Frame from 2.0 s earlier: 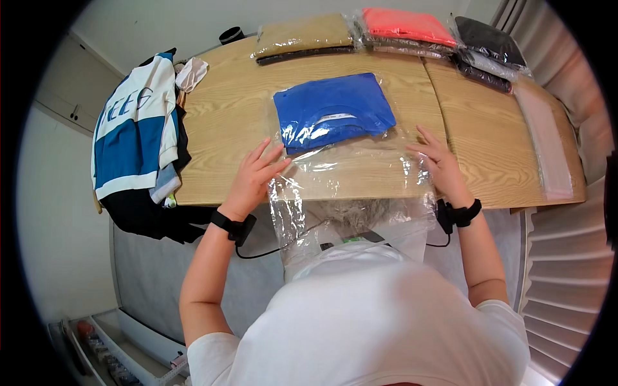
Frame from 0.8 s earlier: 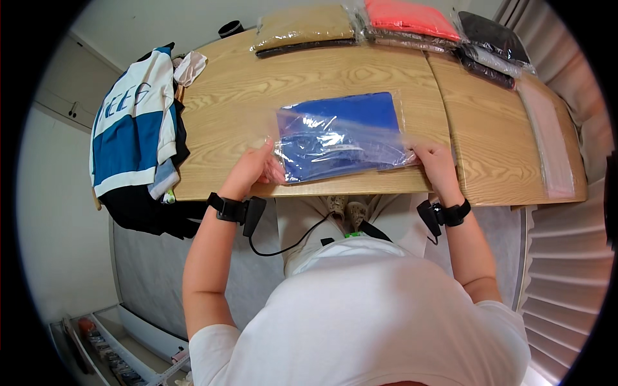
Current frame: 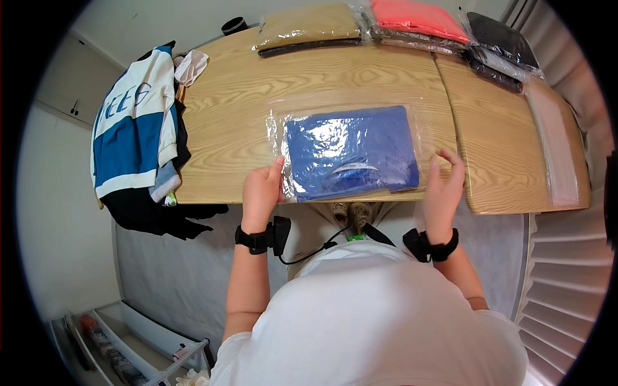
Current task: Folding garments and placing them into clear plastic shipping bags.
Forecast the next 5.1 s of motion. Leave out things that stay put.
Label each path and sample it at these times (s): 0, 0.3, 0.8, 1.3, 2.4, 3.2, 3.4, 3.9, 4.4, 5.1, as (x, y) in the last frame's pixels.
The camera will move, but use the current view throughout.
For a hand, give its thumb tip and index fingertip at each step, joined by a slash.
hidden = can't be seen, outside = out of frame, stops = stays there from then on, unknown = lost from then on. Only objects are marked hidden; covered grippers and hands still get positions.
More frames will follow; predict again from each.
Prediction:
blue garment in clear plastic bag: (351, 152) (354, 153) (347, 145) (346, 137) (350, 137) (356, 150) (352, 148) (348, 140) (358, 120) (372, 131)
left hand: (279, 158)/(279, 188) (276, 160)/(272, 182) (345, 188)/(346, 141) (346, 193)/(346, 148) (341, 196)/(343, 156) (304, 202)/(308, 169) (295, 186)/(302, 168) (259, 156)/(265, 124) (286, 150)/(284, 130) (315, 158)/(310, 154)
right hand: (428, 160)/(430, 156) (351, 173)/(347, 149) (359, 176)/(351, 149) (360, 184)/(352, 156) (357, 184)/(351, 159) (410, 195)/(407, 154) (410, 200)/(408, 155) (396, 145)/(391, 123) (416, 129)/(419, 116) (436, 168)/(422, 155)

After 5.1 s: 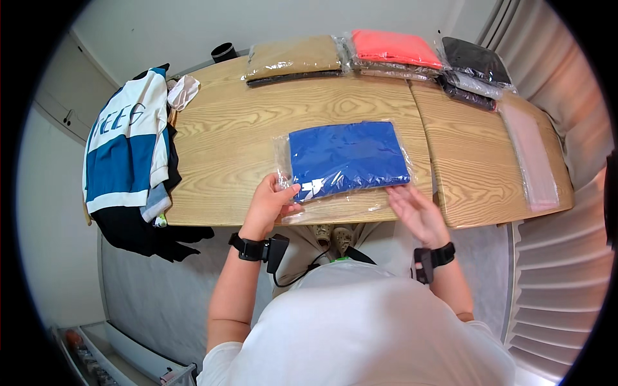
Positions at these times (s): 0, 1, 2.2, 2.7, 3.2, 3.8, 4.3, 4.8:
blue garment in clear plastic bag: (348, 158) (339, 153) (393, 43) stops
white and teal lettered sweatshirt: (124, 137) (124, 137) (124, 137) (124, 137) (124, 137) (112, 142) (206, 204) (273, 211)
left hand: (298, 184)/(293, 182) (295, 187)/(290, 187) (280, 194)/(295, 200) (278, 195)/(293, 201) (210, 168)/(204, 164) (131, 157)/(130, 155) (241, 242)/(250, 251) (211, 206)/(186, 187)
right hand: (409, 189)/(397, 178) (359, 158)/(353, 158) (408, 43)/(410, 47) (419, 65)/(415, 68) (377, 180)/(375, 176) (375, 180)/(374, 175) (352, 177)/(348, 174) (336, 184)/(333, 172)

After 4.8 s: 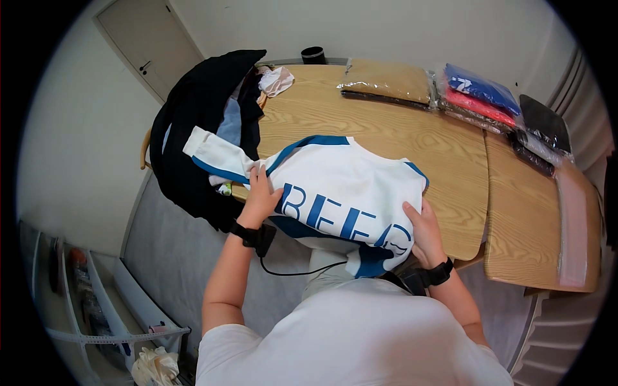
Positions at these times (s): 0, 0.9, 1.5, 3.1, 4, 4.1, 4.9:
white and teal lettered sweatshirt: (340, 212) (362, 169) (392, 183) (383, 181) (383, 167) (384, 167) (381, 185)
left hand: (280, 190)/(262, 166) (328, 54)/(321, 46) (328, 115)/(332, 102) (272, 211)/(280, 223) (269, 183)/(276, 185) (269, 183)/(275, 187) (265, 203)/(268, 208)
right hand: (405, 205)/(403, 194) (436, 237)/(441, 236) (457, 244)/(462, 234) (475, 259)/(484, 251) (488, 216)/(486, 199) (478, 227)/(483, 202) (467, 261)/(460, 265)

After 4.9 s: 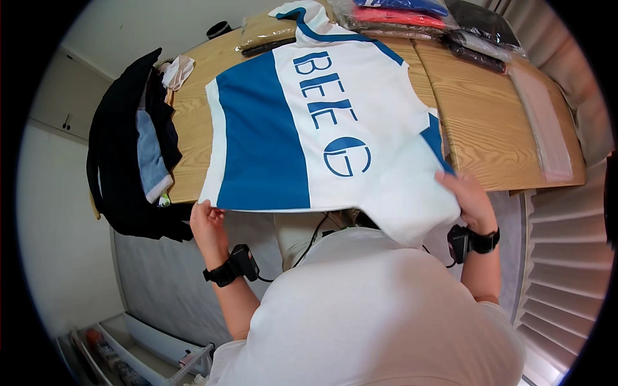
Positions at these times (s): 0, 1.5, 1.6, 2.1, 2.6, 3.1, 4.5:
white and teal lettered sweatshirt: (314, 130) (307, 116) (308, 116) (309, 118) (315, 103) (320, 105) (306, 121)
left hand: (202, 200)/(207, 204) (201, 158)/(213, 158) (201, 159)/(212, 159) (205, 167)/(201, 162) (326, 120)/(333, 114) (325, 72)/(322, 55) (217, 157)/(211, 158)
right hand: (437, 182)/(431, 189) (408, 102)/(396, 104) (411, 107)/(403, 105) (412, 186)/(414, 187) (371, 140)/(352, 141) (442, 131)/(432, 124) (409, 117)/(418, 107)

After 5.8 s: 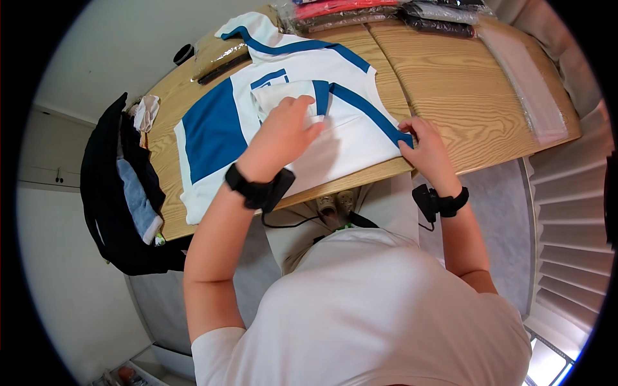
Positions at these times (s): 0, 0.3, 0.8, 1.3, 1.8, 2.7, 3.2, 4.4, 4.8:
white and teal lettered sweatshirt: (275, 121) (275, 124) (279, 137) (273, 134) (270, 136) (279, 138) (269, 135) (277, 134) (279, 154)
left hand: (316, 126)/(310, 106) (318, 124)/(310, 113) (158, 141)/(165, 124) (192, 211)/(199, 192) (193, 212)/(197, 193) (242, 204)/(236, 179) (193, 210)/(186, 185) (180, 133)/(180, 122) (193, 179)/(202, 167)
right hand: (402, 142)/(404, 133) (399, 146)/(404, 139) (399, 145)/(404, 130) (409, 145)/(412, 138) (412, 144)/(413, 138) (322, 174)/(308, 154) (373, 153)/(370, 121) (321, 47)/(324, 46) (345, 89)/(342, 90)

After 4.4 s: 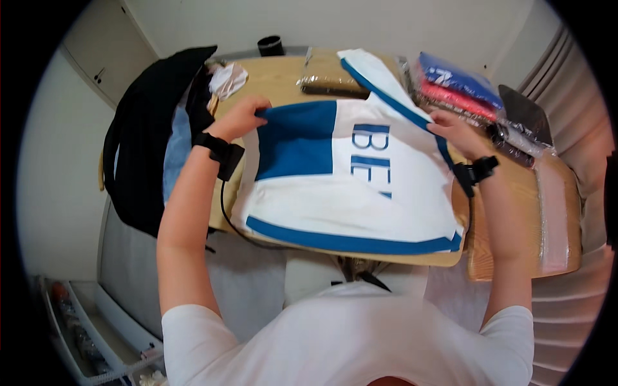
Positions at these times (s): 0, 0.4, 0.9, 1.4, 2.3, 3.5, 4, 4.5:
white and teal lettered sweatshirt: (352, 179) (347, 198) (350, 192) (356, 195) (369, 202) (357, 199) (351, 197) (347, 196)
left hand: (264, 124)/(271, 113) (253, 174)/(269, 168) (268, 170)/(281, 168) (334, 162)/(356, 130) (326, 163)/(335, 151) (254, 157)/(253, 155) (243, 154)/(247, 153) (251, 164)/(247, 150)
right hand: (430, 128)/(431, 127) (432, 175)/(427, 173) (367, 148)/(378, 132) (384, 165)/(381, 159) (446, 165)/(447, 162) (447, 164)/(441, 160) (445, 159)/(447, 166) (446, 161)/(450, 166)

